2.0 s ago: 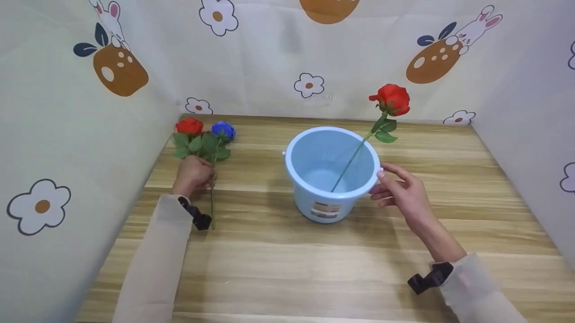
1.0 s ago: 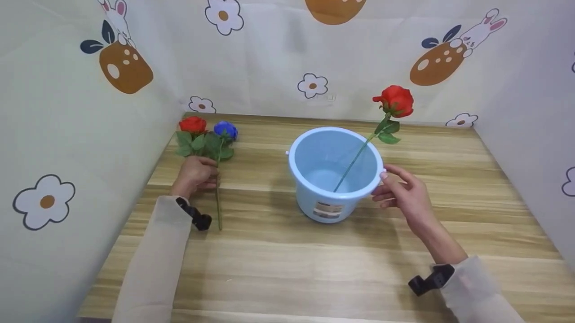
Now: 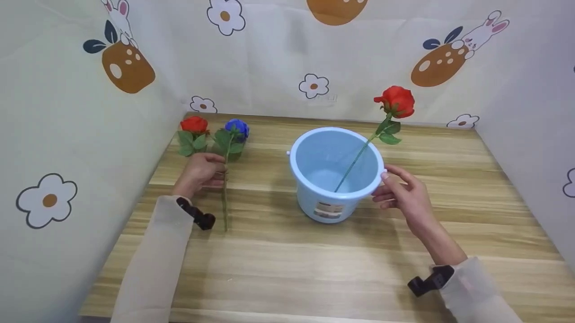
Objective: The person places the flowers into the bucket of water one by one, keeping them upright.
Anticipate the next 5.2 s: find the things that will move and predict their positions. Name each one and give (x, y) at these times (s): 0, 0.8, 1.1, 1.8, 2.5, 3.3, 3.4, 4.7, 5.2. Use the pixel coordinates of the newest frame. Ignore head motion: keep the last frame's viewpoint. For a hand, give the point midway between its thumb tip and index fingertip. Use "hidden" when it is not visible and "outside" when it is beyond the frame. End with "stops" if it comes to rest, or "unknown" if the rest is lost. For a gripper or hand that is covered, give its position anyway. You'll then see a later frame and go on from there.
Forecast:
blue rose: (226, 156) (239, 150) (241, 147) (246, 146) (249, 143) (254, 140) (255, 140) (265, 135) (266, 135)
left hand: (222, 167) (236, 160) (238, 158) (244, 153) (246, 150) (250, 147) (252, 147) (262, 144) (263, 144)

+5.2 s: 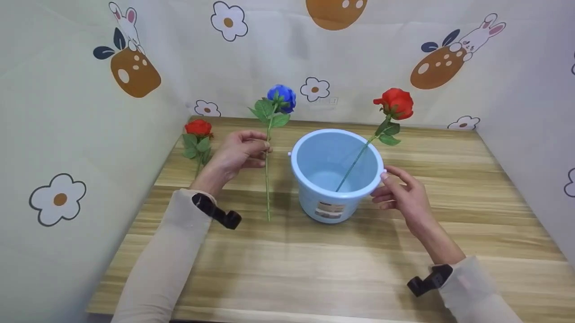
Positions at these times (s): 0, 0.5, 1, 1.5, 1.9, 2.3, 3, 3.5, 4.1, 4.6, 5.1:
blue rose: (268, 136) (268, 136) (268, 136) (270, 135) (270, 135) (271, 135) (274, 134) (279, 133) (283, 133) stops
left hand: (265, 145) (265, 145) (266, 145) (267, 143) (267, 143) (269, 142) (274, 141) (278, 140) (280, 139) stops

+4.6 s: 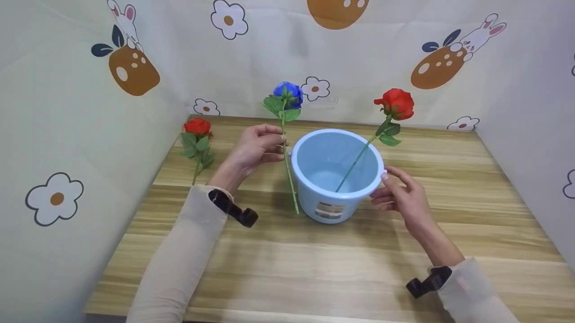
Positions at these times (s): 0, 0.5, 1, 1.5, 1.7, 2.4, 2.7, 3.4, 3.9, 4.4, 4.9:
blue rose: (284, 133) (285, 132) (288, 132) (289, 130) (289, 130) (288, 128) (287, 128) (285, 127) (286, 125) (288, 117) (297, 111)
left hand: (281, 138) (283, 137) (286, 137) (288, 135) (288, 135) (288, 134) (286, 134) (285, 133) (286, 129) (290, 127) (300, 130)

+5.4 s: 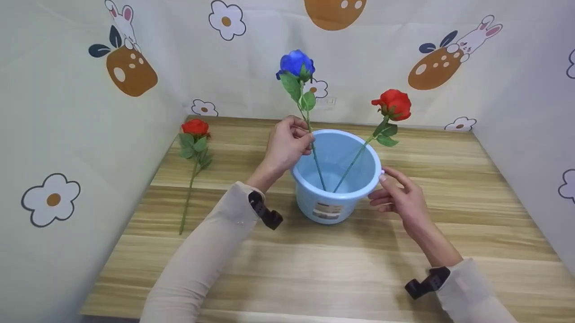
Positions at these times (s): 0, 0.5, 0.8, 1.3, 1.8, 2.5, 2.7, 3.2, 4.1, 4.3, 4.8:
blue rose: (307, 115) (317, 121) (324, 124) (329, 128) (335, 131) (339, 137) stops
left hand: (308, 135) (315, 141) (320, 146) (324, 149) (327, 153) (328, 162) (328, 163) (329, 163) (326, 160) (324, 159) (321, 156)

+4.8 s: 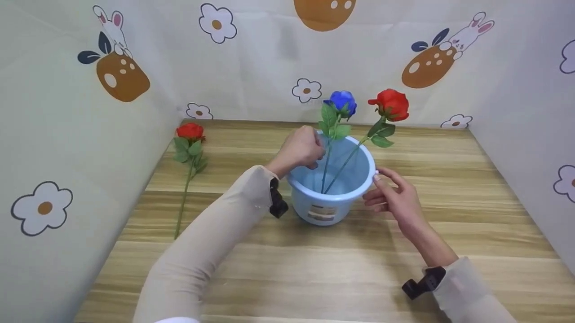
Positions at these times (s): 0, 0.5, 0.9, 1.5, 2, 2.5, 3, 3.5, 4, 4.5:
left hand: (314, 158) (298, 145) (279, 140) (257, 142) (239, 146) (225, 150) (209, 155) (195, 162) (185, 169) (177, 173)

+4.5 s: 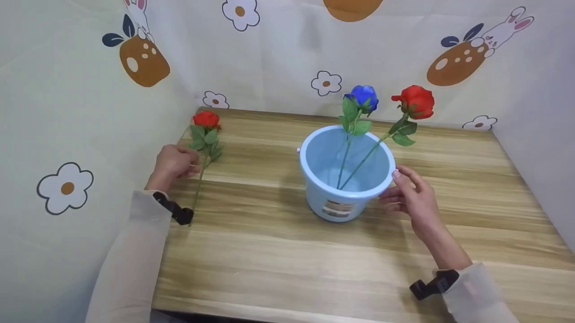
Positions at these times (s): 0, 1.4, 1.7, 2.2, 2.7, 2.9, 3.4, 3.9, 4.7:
red rose: (206, 155) (206, 155) (206, 155) (208, 148) (203, 148) (202, 150) (202, 152) (206, 154) (216, 149)
left hand: (193, 160) (195, 173) (197, 174) (201, 172) (202, 174) (201, 173) (204, 171) (211, 170) (223, 160)

